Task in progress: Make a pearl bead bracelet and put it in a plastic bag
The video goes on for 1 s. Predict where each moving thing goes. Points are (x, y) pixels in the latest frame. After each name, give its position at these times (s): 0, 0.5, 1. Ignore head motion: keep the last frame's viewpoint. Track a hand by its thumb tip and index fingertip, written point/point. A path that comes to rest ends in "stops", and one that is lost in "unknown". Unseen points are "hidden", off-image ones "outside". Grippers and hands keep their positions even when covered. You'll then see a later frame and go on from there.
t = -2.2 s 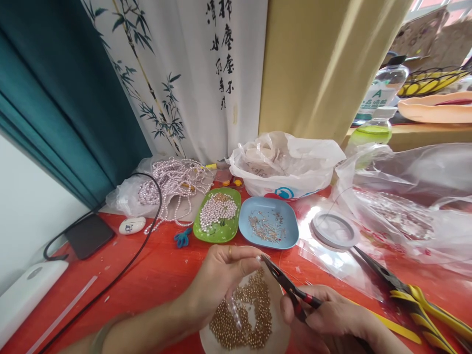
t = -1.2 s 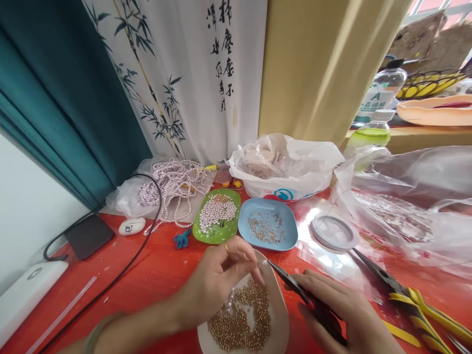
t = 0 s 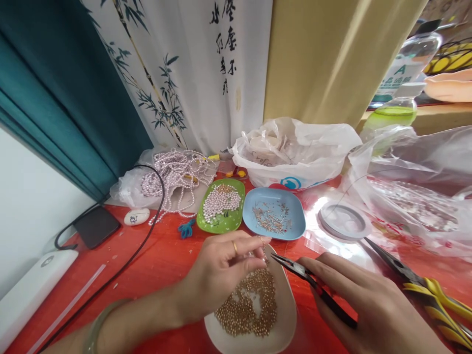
left hand: (264, 262)/(273, 239) (264, 264)/(277, 247) (262, 265)/(277, 249)

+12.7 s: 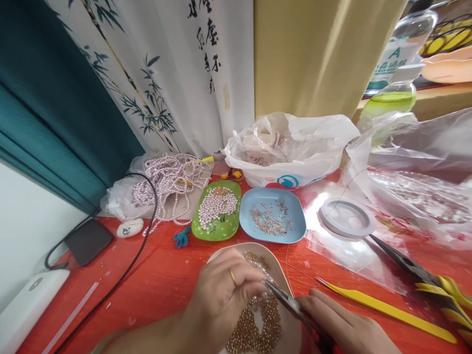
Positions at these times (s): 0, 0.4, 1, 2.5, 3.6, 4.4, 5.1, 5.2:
pearl bead bracelet: (258, 283) (257, 282) (256, 274) (289, 308) (305, 289) (304, 288) stops
left hand: (269, 287)/(271, 285) (263, 272)/(266, 281) (258, 260)/(260, 270) (271, 277)/(273, 285) (268, 273)/(272, 271) (265, 274)/(270, 275) stops

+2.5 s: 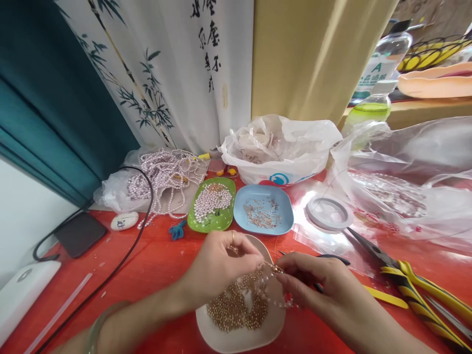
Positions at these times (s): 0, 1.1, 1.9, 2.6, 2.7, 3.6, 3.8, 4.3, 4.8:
pearl bead bracelet: (276, 286) (291, 272) (290, 270) (289, 271) (288, 270) (289, 270) (288, 269) (287, 271) (288, 274)
left hand: (261, 261)/(263, 268) (259, 259)/(262, 258) (256, 260)/(260, 261) (254, 260)/(260, 261) (254, 260)/(260, 262) (254, 259)/(261, 262) (255, 260)/(260, 260) (253, 258)/(260, 261) (244, 243)/(251, 246)
right hand: (277, 276)/(269, 287) (287, 207)/(287, 213) (278, 200)/(276, 205) (279, 196)/(278, 204) (280, 197)/(283, 206) unknown

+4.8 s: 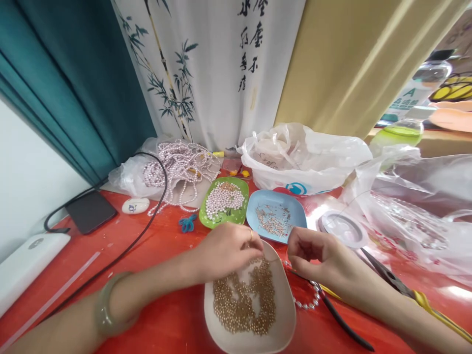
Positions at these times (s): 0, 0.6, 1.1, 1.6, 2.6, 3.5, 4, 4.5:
pearl bead bracelet: (304, 286) (306, 288) (313, 288) (310, 294) (308, 294) (306, 286) (306, 291) (304, 285)
left hand: (259, 248)/(265, 252) (228, 211)/(228, 211) (259, 228)/(257, 226) (275, 252)/(275, 248) (280, 263)/(280, 258) (267, 253)/(271, 256) (271, 257)/(281, 263) (274, 265)/(284, 267)
right hand: (294, 261)/(299, 266) (280, 251)/(282, 253) (283, 251)/(284, 256) (278, 261)/(275, 266) (280, 262)/(292, 262) (292, 247)/(287, 255) (285, 259)/(276, 261) (293, 255)/(290, 268)

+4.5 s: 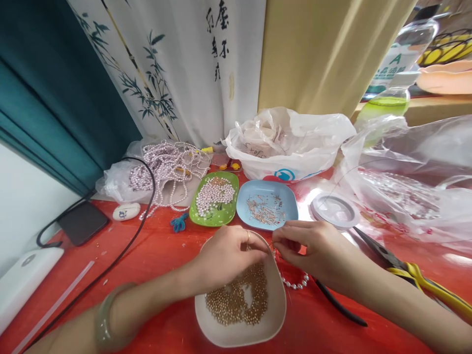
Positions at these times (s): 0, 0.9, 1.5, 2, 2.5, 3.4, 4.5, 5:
pearl bead bracelet: (293, 269) (289, 260) (274, 266) stops
left hand: (263, 253)/(274, 254) (264, 241)/(267, 238) (264, 237)/(257, 226) (266, 242)/(260, 235) (264, 244)/(264, 239) (263, 239)/(258, 234) (263, 238)/(259, 233) (266, 242)/(268, 237)
right hand: (281, 242)/(279, 255) (275, 248)/(273, 262) (274, 243)/(270, 249) (269, 251)/(273, 259) (271, 252)/(272, 260) (273, 254)/(271, 263) (270, 252)/(270, 260) (270, 249)/(274, 248)

